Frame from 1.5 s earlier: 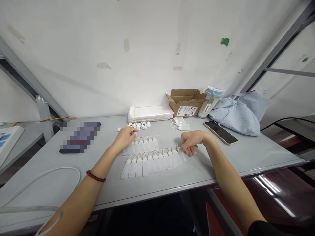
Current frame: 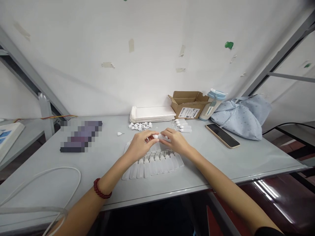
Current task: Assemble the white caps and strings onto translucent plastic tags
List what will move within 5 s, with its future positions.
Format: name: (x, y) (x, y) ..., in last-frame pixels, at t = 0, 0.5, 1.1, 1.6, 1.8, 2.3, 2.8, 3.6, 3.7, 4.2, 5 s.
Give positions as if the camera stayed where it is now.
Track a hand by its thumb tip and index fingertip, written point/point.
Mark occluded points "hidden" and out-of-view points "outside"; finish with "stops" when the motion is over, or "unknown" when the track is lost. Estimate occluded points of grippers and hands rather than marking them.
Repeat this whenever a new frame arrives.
left hand: (158, 139)/(160, 135) (159, 139)/(158, 137) (158, 140)/(158, 135) (158, 138)/(158, 128) (158, 137)/(156, 125) (157, 137)/(156, 128) (155, 131)/(152, 126) (159, 135)/(159, 137) (158, 134)/(157, 141) (159, 137)/(159, 140) (156, 132)/(155, 142)
right hand: (159, 140)/(161, 137) (159, 140)/(159, 136) (159, 142)/(159, 137) (159, 141)/(159, 136) (159, 140)/(159, 135) (160, 140)/(159, 136) (161, 137)/(162, 132) (161, 137)/(159, 135) (161, 137)/(159, 135) (162, 134)/(161, 139) (159, 140)/(158, 135)

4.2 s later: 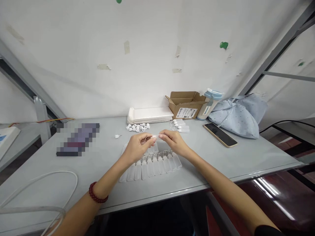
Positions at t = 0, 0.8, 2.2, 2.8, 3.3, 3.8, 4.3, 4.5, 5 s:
translucent plastic tag with string: (158, 137) (158, 138) (160, 138) (171, 124) (184, 124) (179, 121) stops
small white cap: (154, 137) (151, 138) (154, 138) (166, 124) (179, 122) (175, 121) stops
translucent plastic tag with string: hidden hidden hidden (155, 146) (155, 146) (155, 146) (156, 146) (157, 144) (155, 137)
small white cap: (117, 136) (117, 136) (117, 136) (117, 136) (118, 137) (119, 138) (121, 139) (127, 136) (147, 133)
left hand: (156, 138)/(156, 141) (153, 133)/(152, 143) (157, 137)/(153, 148) (144, 134)/(144, 139) (118, 137)/(121, 133) (118, 140)/(122, 139) (118, 142)/(122, 140) (128, 139)/(129, 136) (149, 133)/(145, 132)
right hand: (159, 134)/(159, 140) (156, 141)/(155, 136) (158, 139)/(155, 139) (172, 122)/(170, 124) (184, 122)/(183, 122) (166, 134)/(163, 131) (156, 147)/(154, 150) (157, 145)/(155, 148) (156, 143)/(154, 146)

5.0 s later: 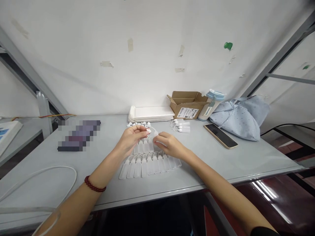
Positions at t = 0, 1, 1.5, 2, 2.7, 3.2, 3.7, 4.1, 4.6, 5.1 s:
small white cap: (148, 131) (151, 134) (153, 136) (153, 136) (153, 137) (152, 136) (153, 134) (155, 134) (151, 138) hidden
left hand: (150, 132)/(146, 130) (152, 136)/(151, 130) (153, 133)/(152, 140) (154, 133)/(155, 138) (156, 140)/(156, 139) (153, 133)/(150, 142) (155, 135)/(153, 141) (156, 138)/(155, 137) (154, 132)/(150, 146) (155, 133)/(150, 147)
right hand: (157, 142)/(154, 145) (161, 136)/(160, 136) (160, 136)/(160, 136) (160, 135)/(161, 136) (160, 133)/(162, 135) (156, 138)/(158, 134) (159, 136)/(157, 135) (162, 131)/(162, 138) (158, 140)/(154, 135) (158, 137)/(154, 137)

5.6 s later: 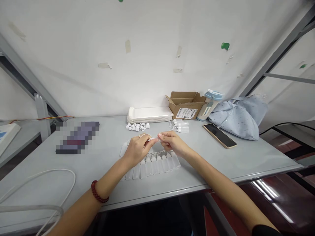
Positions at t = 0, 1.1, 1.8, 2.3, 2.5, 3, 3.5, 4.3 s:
translucent plastic tag with string: (157, 139) (176, 125) stops
translucent plastic tag with string: hidden (150, 146) (150, 146) (152, 145) (157, 140) (159, 134) (152, 137) (159, 143)
small white cap: hidden hidden hidden hidden hidden (136, 133) (146, 135) (153, 143)
left hand: (157, 139)/(150, 147) (136, 132)/(141, 131) (133, 135)/(138, 136) (134, 135)/(137, 138) (134, 135)/(136, 140) (137, 133)/(140, 135) (151, 136)/(146, 134) (156, 147)/(152, 144)
right hand: (157, 134)/(166, 142) (175, 126)/(171, 123) (160, 138)/(155, 136) (154, 147)/(150, 147) (156, 143)/(154, 143) (158, 139)/(155, 138) (156, 145)/(152, 147) (159, 142)/(160, 142)

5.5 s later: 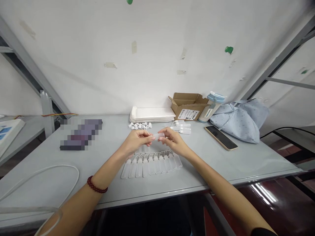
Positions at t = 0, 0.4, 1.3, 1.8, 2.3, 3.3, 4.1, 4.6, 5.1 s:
left hand: (157, 138)/(152, 140) (158, 142)/(153, 138) (157, 143)/(152, 138) (155, 132)/(154, 142) (157, 137)/(157, 138) (158, 134)/(156, 138) (156, 132)/(153, 144) (158, 138)/(157, 138) (153, 130)/(152, 140)
right hand: (159, 138)/(159, 135) (160, 135)/(165, 144) (157, 138)/(165, 148) (160, 135)/(162, 143) (161, 133)/(163, 143) (161, 132)/(163, 142) (161, 132)/(164, 143) (161, 131)/(164, 143) (159, 138)/(160, 135)

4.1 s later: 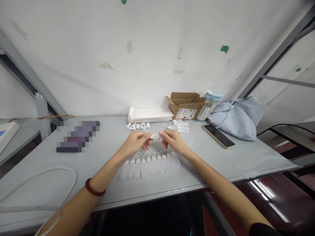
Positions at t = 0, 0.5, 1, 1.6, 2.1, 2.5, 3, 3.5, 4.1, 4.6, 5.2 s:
translucent plastic tag with string: (157, 136) (157, 137) (155, 135) (156, 133) (156, 133) (157, 134) (157, 134) (155, 135) (157, 137) (181, 118) (183, 122)
small white cap: (151, 136) (152, 137) (148, 136) (150, 134) (150, 134) (150, 134) (151, 135) (149, 137) (152, 138) (176, 116) hidden
left hand: (153, 132)/(151, 144) (155, 138)/(154, 138) (150, 130)/(150, 141) (153, 132)/(152, 139) (153, 132)/(152, 141) (154, 136)/(153, 138) (154, 137)/(154, 138) (153, 133)/(152, 143) (156, 135)/(153, 145) (129, 128)/(131, 129) (131, 131)/(134, 131)
right hand: (159, 132)/(162, 143) (159, 131)/(162, 143) (156, 138)/(157, 135) (160, 133)/(158, 133) (160, 134)/(159, 133) (161, 134)/(160, 135) (161, 133)/(163, 138) (158, 135)/(157, 135) (159, 136)/(159, 139) (182, 118)/(180, 117) (185, 121)/(182, 118)

